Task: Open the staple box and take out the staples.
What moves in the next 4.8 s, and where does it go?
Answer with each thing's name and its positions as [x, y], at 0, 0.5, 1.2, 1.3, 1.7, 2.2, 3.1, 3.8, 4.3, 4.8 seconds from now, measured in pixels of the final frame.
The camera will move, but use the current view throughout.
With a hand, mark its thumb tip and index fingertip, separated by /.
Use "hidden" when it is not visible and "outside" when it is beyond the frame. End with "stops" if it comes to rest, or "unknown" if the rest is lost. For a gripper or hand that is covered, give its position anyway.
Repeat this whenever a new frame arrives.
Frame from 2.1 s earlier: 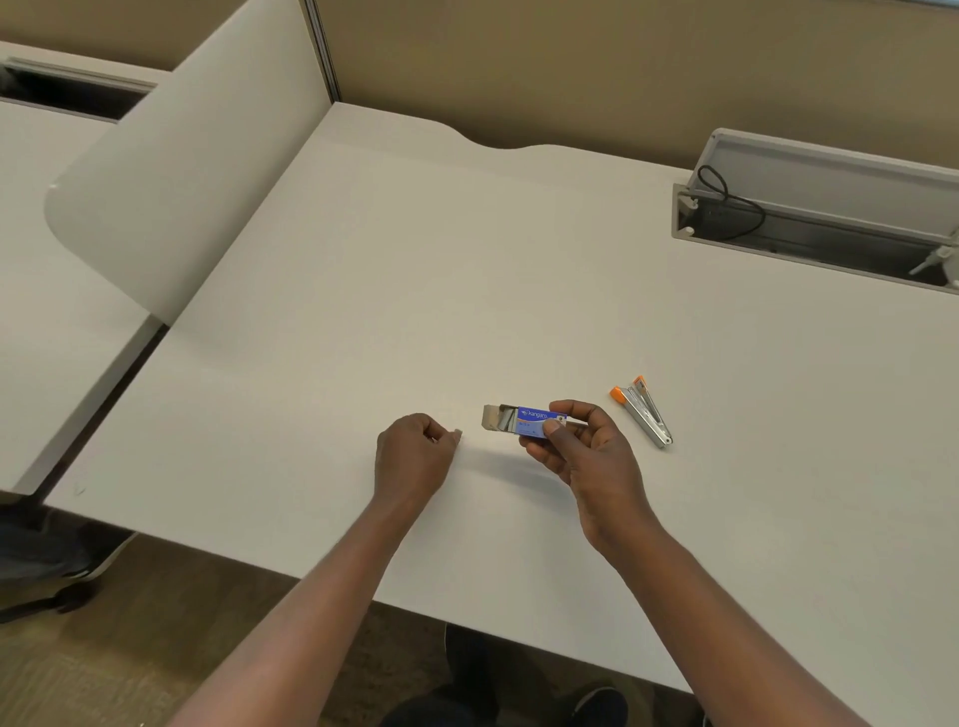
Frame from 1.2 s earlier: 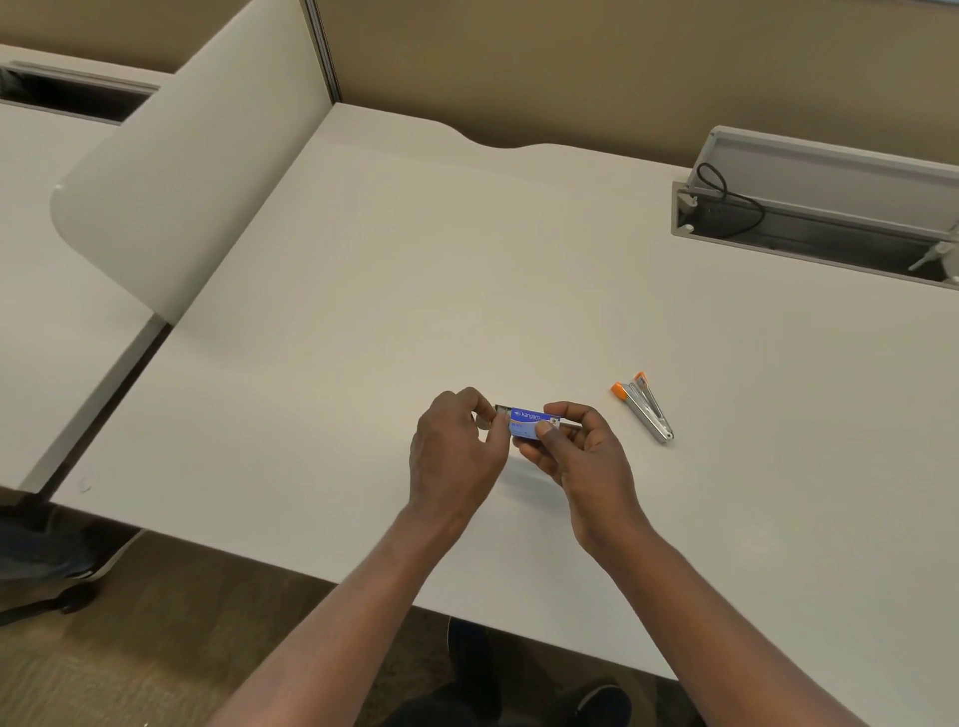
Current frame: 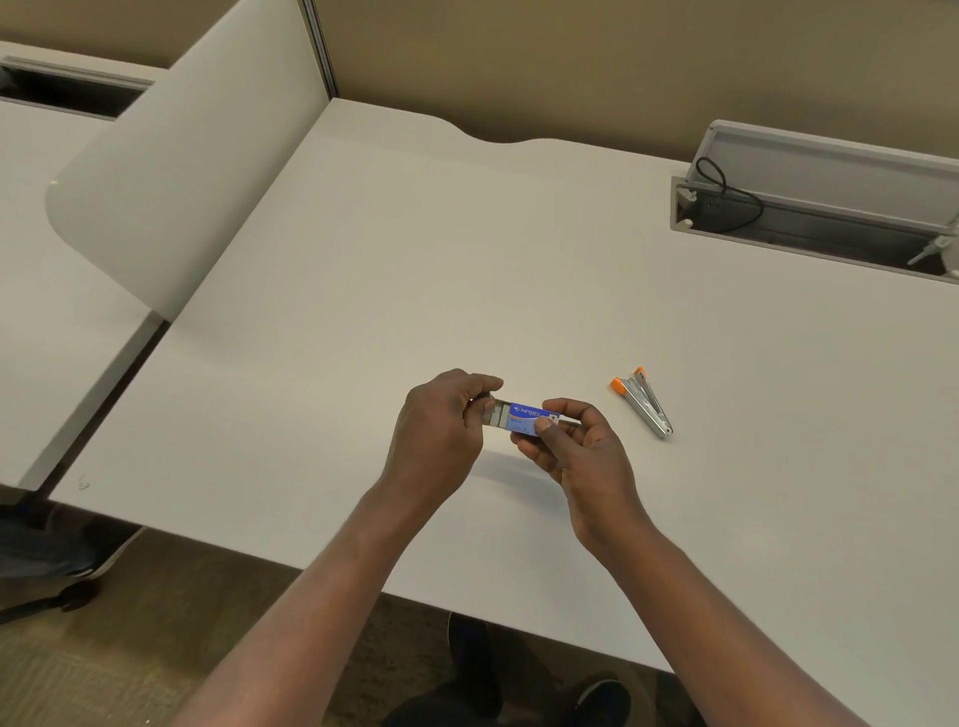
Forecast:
small blue staple box: [526, 420] [530, 415] [532, 411] [531, 410] [529, 413] [529, 413] [524, 414] [410, 389] [353, 375] [354, 376]
strip of silver staples: [569, 420] [573, 416] [575, 413] [574, 413] [571, 417] [569, 416] hidden [455, 434] [455, 434] hidden
left hand: [474, 397]/[496, 384] [485, 395]/[503, 393] [492, 416]/[502, 389] [490, 416]/[499, 382] [489, 411]/[490, 382] [503, 413]/[505, 391] [490, 407]/[496, 415] [428, 404]/[395, 382] [378, 384]/[330, 369] [461, 443]/[461, 441]
right hand: [541, 421]/[543, 407] [546, 417]/[548, 402] [546, 412]/[548, 398] [547, 411]/[549, 398] [545, 413]/[545, 399] [543, 413]/[541, 397] [535, 415]/[537, 399] [492, 410]/[489, 401] [504, 430]/[502, 421] [519, 436]/[519, 427]

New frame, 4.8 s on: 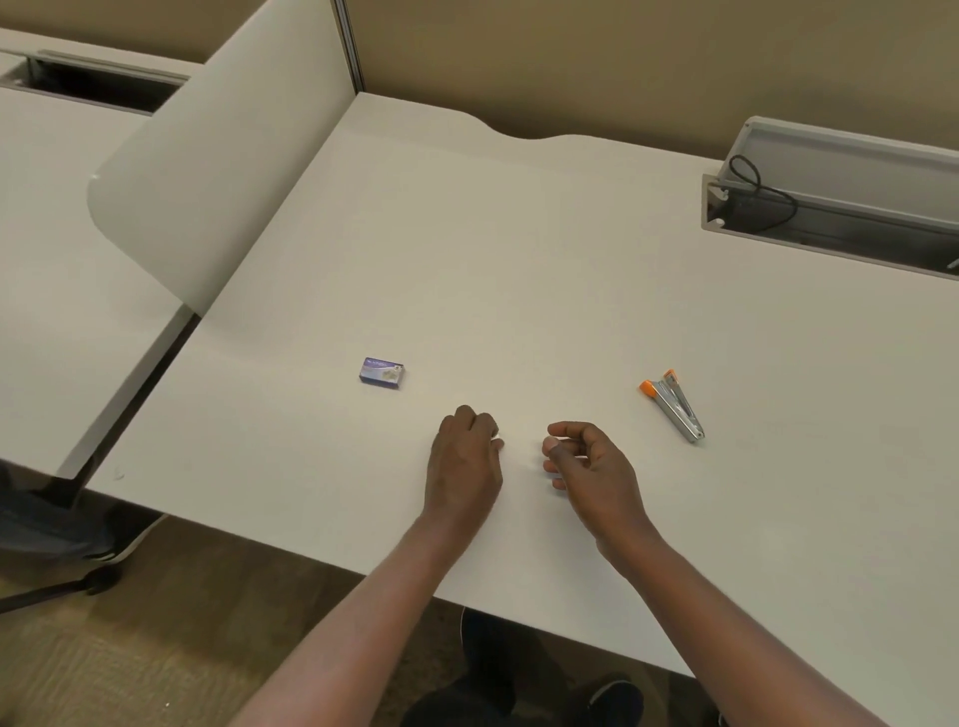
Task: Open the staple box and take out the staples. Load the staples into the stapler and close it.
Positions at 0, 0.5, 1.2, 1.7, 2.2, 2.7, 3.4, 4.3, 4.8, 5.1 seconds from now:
silver stapler with orange tips: [676, 408] [672, 405] [689, 435] [807, 508] [886, 508] [844, 452] [843, 529] [830, 539] [807, 522] [829, 480]
left hand: [489, 443]/[489, 441] [532, 427]/[541, 428] [624, 431]/[640, 446] [842, 473]/[809, 485] [912, 522]/[906, 528] [780, 442]/[784, 446] [877, 400]/[887, 467] [811, 458]/[829, 467] [834, 450]/[843, 475] [867, 493]/[852, 508]
right hand: [550, 438]/[550, 429] [669, 423]/[684, 393] [696, 445]/[677, 449] [829, 440]/[750, 475] [888, 439]/[859, 465] outside/[931, 438] [862, 507]/[800, 521] [845, 512]/[809, 542] [812, 487]/[771, 500] [842, 461]/[786, 469]

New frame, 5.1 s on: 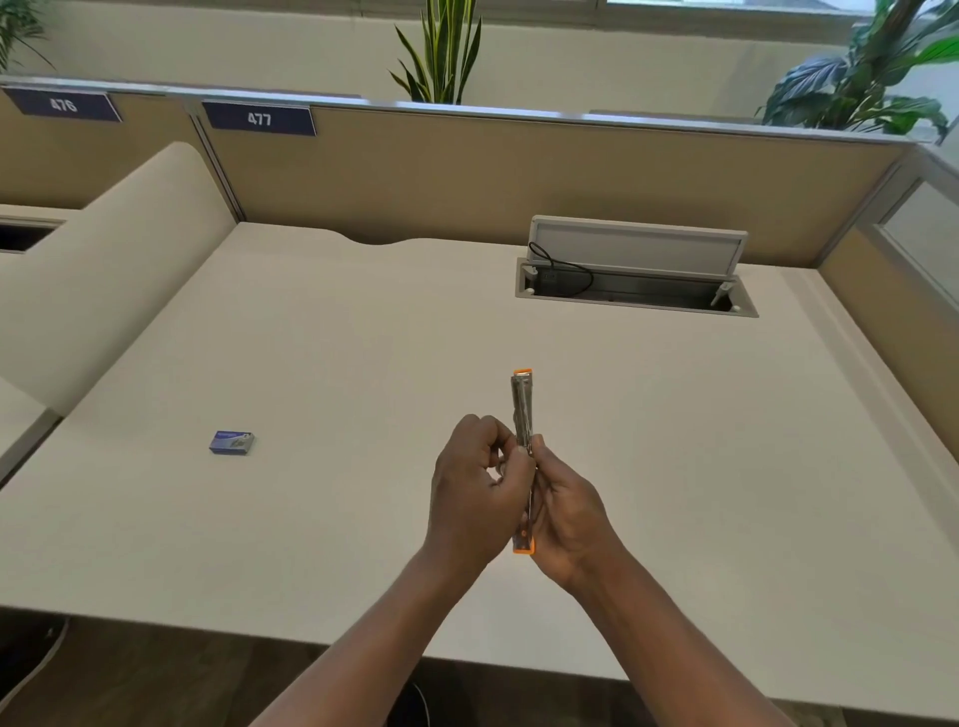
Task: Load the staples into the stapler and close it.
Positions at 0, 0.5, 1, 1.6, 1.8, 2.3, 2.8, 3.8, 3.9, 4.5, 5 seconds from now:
silver stapler with orange tips: [527, 454] [531, 458] [527, 460] [507, 454] [501, 450] [482, 443] [468, 435] [459, 430] [461, 430] [460, 448] [453, 448]
strip of silver staples: hidden hidden hidden [460, 408] [450, 406] [454, 395] [459, 384] [458, 387] hidden hidden hidden
left hand: [515, 450]/[508, 463] [481, 448]/[507, 432] [476, 420]/[485, 413] [457, 414]/[465, 400] [454, 418]/[463, 394] [448, 385]/[457, 372] [449, 382]/[457, 376] [438, 384]/[462, 373] [422, 394]/[455, 386] [411, 401]/[443, 403] [402, 414]/[439, 393]
right hand: [528, 437]/[495, 451] [532, 432]/[508, 445] [529, 435]/[508, 449] [511, 429]/[488, 441] [503, 425]/[480, 436] [485, 417]/[462, 428] [471, 412]/[447, 422] [462, 408]/[438, 415] [464, 408]/[439, 416] [456, 419]/[435, 435] [451, 418]/[429, 435]

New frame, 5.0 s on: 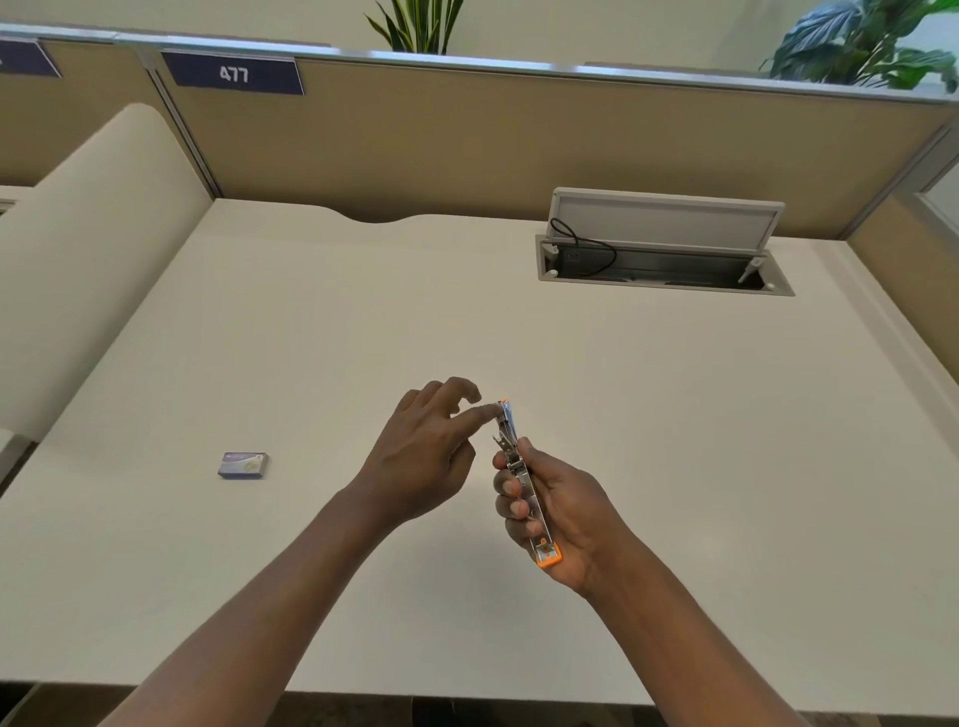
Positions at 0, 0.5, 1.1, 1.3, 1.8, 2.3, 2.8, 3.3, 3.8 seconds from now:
silver stapler with orange tips: [520, 477] [508, 480] [513, 463] [500, 464] [471, 447] [476, 460] [498, 447] [584, 451] [585, 468]
left hand: [455, 438]/[495, 411] [487, 423]/[472, 377] [521, 587]/[487, 396] [503, 513]/[475, 380] [505, 458]/[489, 405] [509, 426]/[497, 449] [524, 433]/[522, 441] [502, 488]/[465, 438] [500, 495]/[464, 445]
right hand: [515, 442]/[495, 466] [501, 444]/[482, 473] [514, 424]/[477, 424] [499, 435]/[464, 436] [485, 471]/[454, 471] [485, 474]/[444, 459] [498, 468]/[482, 453] [585, 472]/[601, 475] [574, 483]/[612, 490]

